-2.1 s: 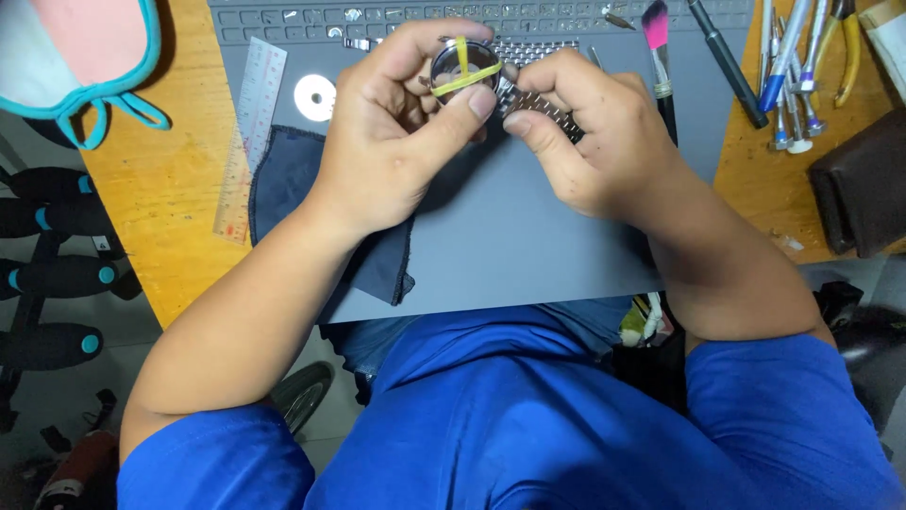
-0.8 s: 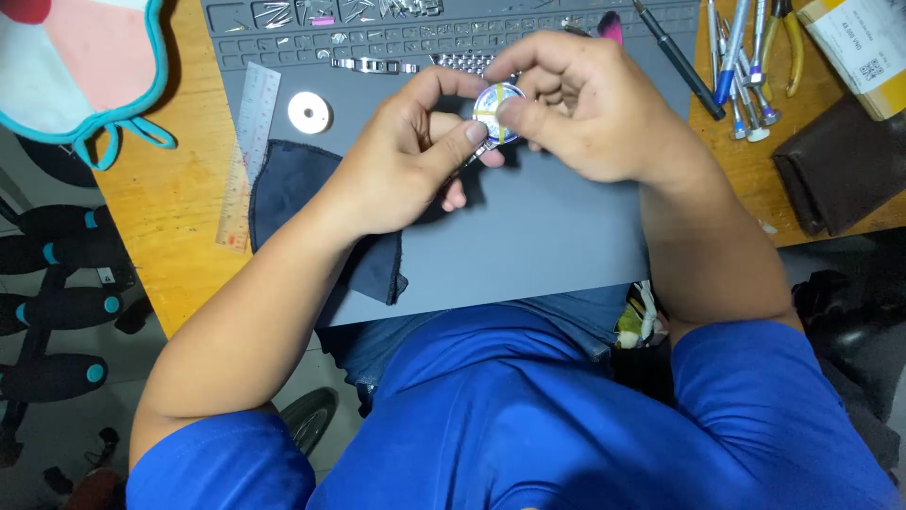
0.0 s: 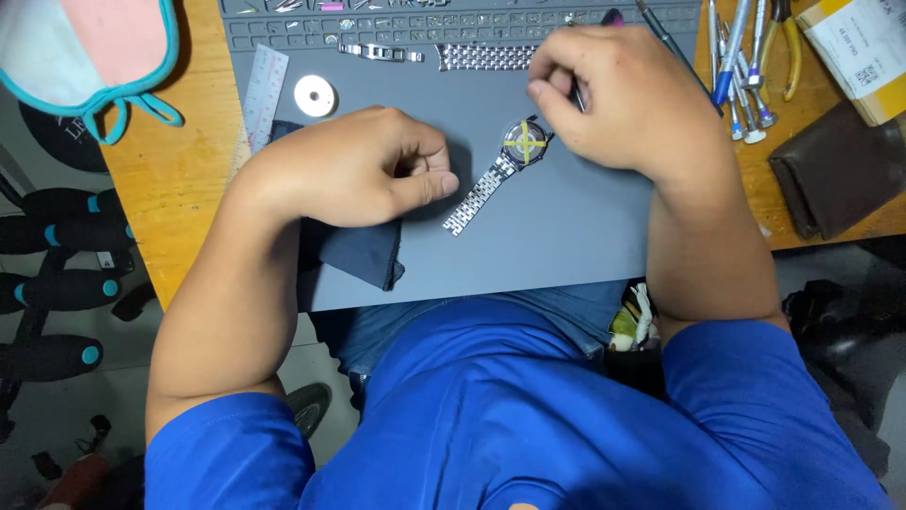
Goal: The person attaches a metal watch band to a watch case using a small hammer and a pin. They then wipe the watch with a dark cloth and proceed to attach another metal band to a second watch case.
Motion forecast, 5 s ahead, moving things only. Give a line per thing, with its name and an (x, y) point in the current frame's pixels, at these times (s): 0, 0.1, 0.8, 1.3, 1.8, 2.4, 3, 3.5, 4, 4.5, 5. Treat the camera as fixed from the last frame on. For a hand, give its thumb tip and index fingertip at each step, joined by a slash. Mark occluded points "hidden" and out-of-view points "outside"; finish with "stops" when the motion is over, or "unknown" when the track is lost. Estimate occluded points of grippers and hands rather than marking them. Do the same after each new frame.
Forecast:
metal watch band half: (491, 58) (491, 58) (489, 90) (500, 182) (519, 142) (545, 88) (534, 96) (529, 93) (535, 87) (512, 96) hidden
dark navy cloth: (347, 241) (347, 241) (331, 203) (418, 181) (536, 111) (488, 117) (469, 143) (470, 149) (477, 141) (475, 81) (501, 58)
left hand: (453, 186)/(419, 200) (448, 177)/(426, 186) (277, 200)/(252, 213) (401, 153)/(359, 191) (528, 111)/(555, 78) (490, 87)/(496, 87) (487, 82)/(494, 76) (487, 89)/(469, 79) (484, 87)/(477, 88) (445, 49)/(444, 45) (482, 59)/(456, 66)
right hand: (540, 85)/(541, 85) (535, 57)/(536, 37) (526, 81)/(514, 71) (489, 155)/(488, 152) (552, 66)/(561, 83) (535, 72)/(529, 69) (511, 97)/(519, 83) (512, 98)/(513, 67) (522, 90)/(511, 70) (526, 93)/(513, 82) (545, 44)/(553, 37)

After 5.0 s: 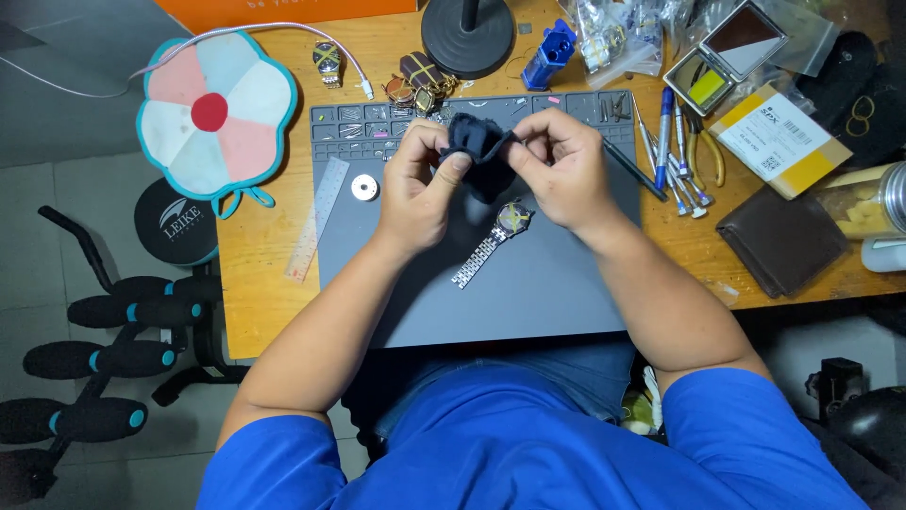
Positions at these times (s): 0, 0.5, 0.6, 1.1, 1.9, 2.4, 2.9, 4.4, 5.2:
dark navy cloth: (480, 153) (481, 184) (483, 183) (494, 180) (482, 170) (477, 163) (481, 176) (474, 174) (475, 171)
left hand: (464, 151)/(448, 156) (467, 152)/(457, 156) (469, 154)/(462, 158) (473, 162)/(468, 170) (474, 161)/(470, 153) (464, 153)/(464, 154) (466, 154)/(463, 148) (468, 160)/(475, 174) (464, 158)/(466, 178)
right hand: (507, 143)/(512, 139) (485, 170)/(480, 164) (490, 163)/(486, 164) (490, 164)/(497, 177) (496, 162)/(488, 172) (493, 161)/(467, 160) (486, 161)/(492, 181) (471, 176)/(499, 194) (478, 179)/(504, 201)

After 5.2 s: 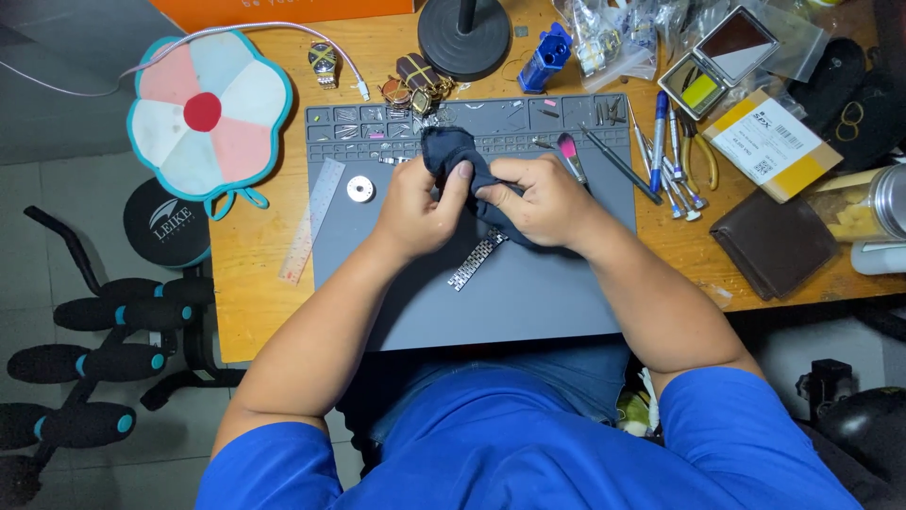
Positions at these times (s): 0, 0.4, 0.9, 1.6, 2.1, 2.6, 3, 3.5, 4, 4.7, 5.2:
dark navy cloth: (476, 173) (476, 185) (472, 165) (470, 161) (466, 157) (470, 156) (481, 170) (462, 141) (476, 169) (476, 178) (471, 169)
left hand: (466, 160)/(467, 179) (455, 158)/(456, 187) (475, 158)/(479, 167) (472, 171)/(480, 183) (475, 171)/(478, 182) (480, 170)/(485, 170) (483, 174)/(485, 177) (448, 141)/(455, 177) (492, 165)/(481, 170) (467, 150)/(470, 172) (479, 160)/(477, 165)
right hand: (479, 181)/(504, 203) (480, 177)/(503, 203) (501, 153)/(506, 196) (482, 174)/(486, 190) (480, 176)/(476, 186) (483, 173)/(490, 183) (478, 178)/(503, 195) (493, 173)/(483, 146) (498, 158)/(495, 186) (488, 163)/(486, 170) (486, 166)/(484, 179)

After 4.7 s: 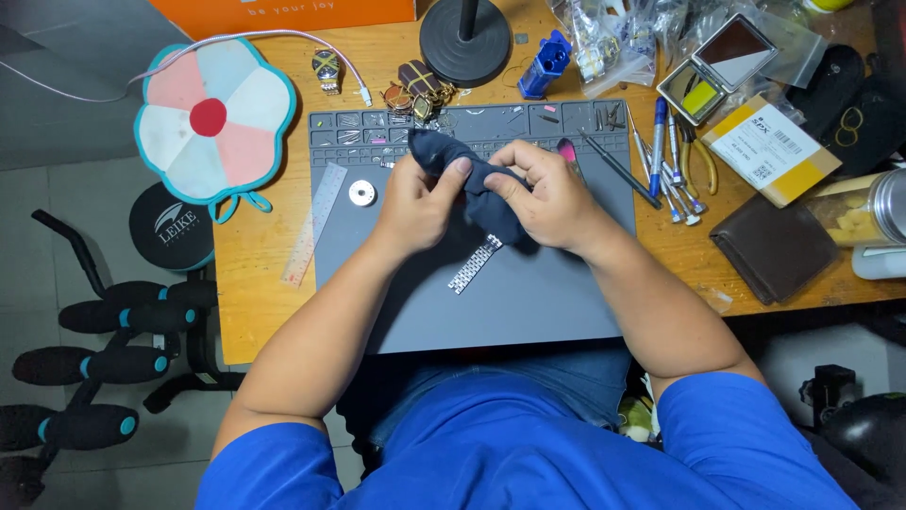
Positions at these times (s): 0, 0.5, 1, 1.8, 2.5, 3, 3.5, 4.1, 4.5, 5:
metal watch band half: hidden hidden hidden hidden (488, 226) (500, 133) (515, 162) (519, 180) (525, 166) (519, 150)
dark navy cloth: (476, 183) (470, 173) (479, 196) (452, 153) (358, 252) (284, 248) (306, 242) stops
small metal end link: hidden hidden hidden hidden (440, 172) (440, 172) (449, 168) (483, 158) (478, 147) (487, 154)
left hand: (466, 154)/(468, 177) (478, 165)/(475, 169) (461, 157)/(462, 190) (422, 151)/(429, 171) (285, 268)/(289, 249) (384, 236)/(371, 209) (440, 176)/(430, 180) (478, 166)/(471, 165) (479, 158)/(480, 151) (489, 165)/(488, 166)
right hand: (487, 167)/(484, 175) (484, 171)/(483, 183) (485, 175)/(497, 199) (476, 238)/(482, 224) (492, 239)/(492, 237) (506, 144)/(491, 150) (501, 168)/(500, 152) (500, 182)/(497, 164) (507, 166)/(514, 154) (519, 156)/(520, 153)

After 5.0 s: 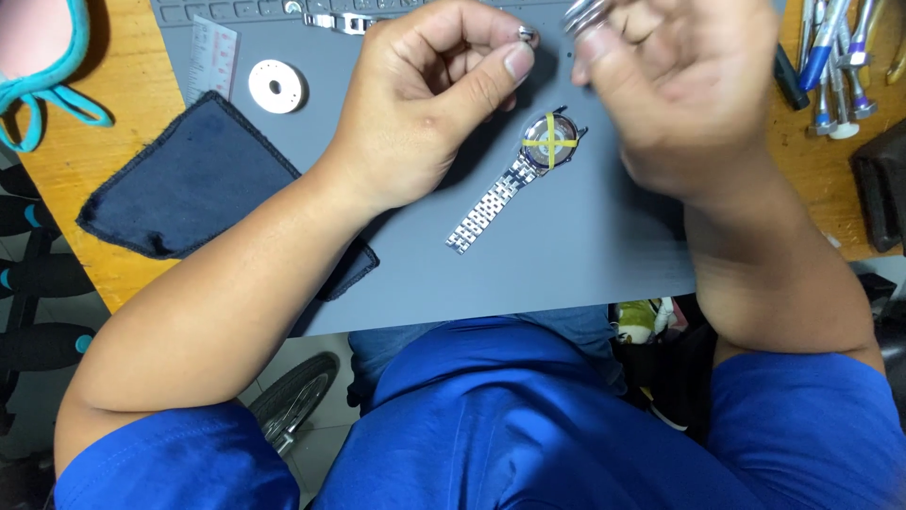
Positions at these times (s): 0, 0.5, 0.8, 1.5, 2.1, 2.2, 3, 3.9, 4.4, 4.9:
metal watch band half: (587, 14) (596, 59) (594, 56) (581, 82) (584, 76) (588, 77) (583, 86) (593, 67) (585, 68) (598, 17)
small metal end link: (525, 34) (553, 98) (542, 99) (549, 99) (551, 91) (555, 92) (551, 96) (540, 50) (544, 85) (532, 64)
left hand: (527, 58)/(523, 58) (546, 97)/(542, 93) (538, 84)/(533, 74) (542, 114)/(537, 108) (536, 102)/(533, 98) (538, 104)/(535, 100) (546, 109)/(544, 102) (535, 72)/(534, 65) (534, 92)/(525, 97) (525, 68)/(514, 74)

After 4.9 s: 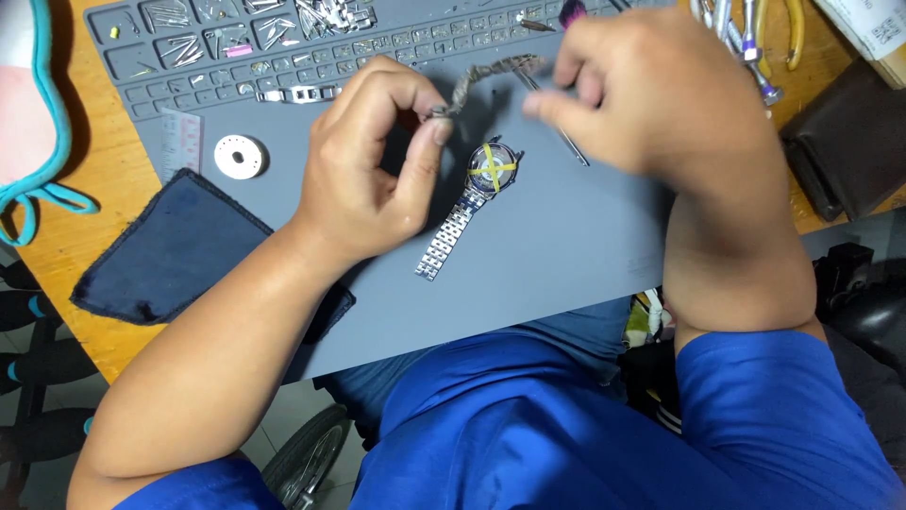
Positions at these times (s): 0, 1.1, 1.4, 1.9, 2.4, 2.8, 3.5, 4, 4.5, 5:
metal watch band half: (488, 69) (504, 126) (502, 128) (503, 126) (488, 100) (488, 90) (484, 94) stops
small metal end link: (440, 113) (469, 142) (466, 138) (469, 137) (450, 115) (448, 105) (448, 104) (445, 105) (448, 108) (446, 112)
metal tweezers: (562, 130) hidden hidden hidden (489, 40) (487, 136) (470, 145) stops
thin metal spring bar pin: hidden hidden hidden hidden hidden (465, 81) (449, 98) (451, 95) (448, 102) (448, 104)
left hand: (437, 117)/(432, 122) (457, 143)/(458, 143) (459, 143)/(458, 139) (463, 144)/(461, 137) (446, 122)/(437, 130) (443, 116)/(428, 125) stops

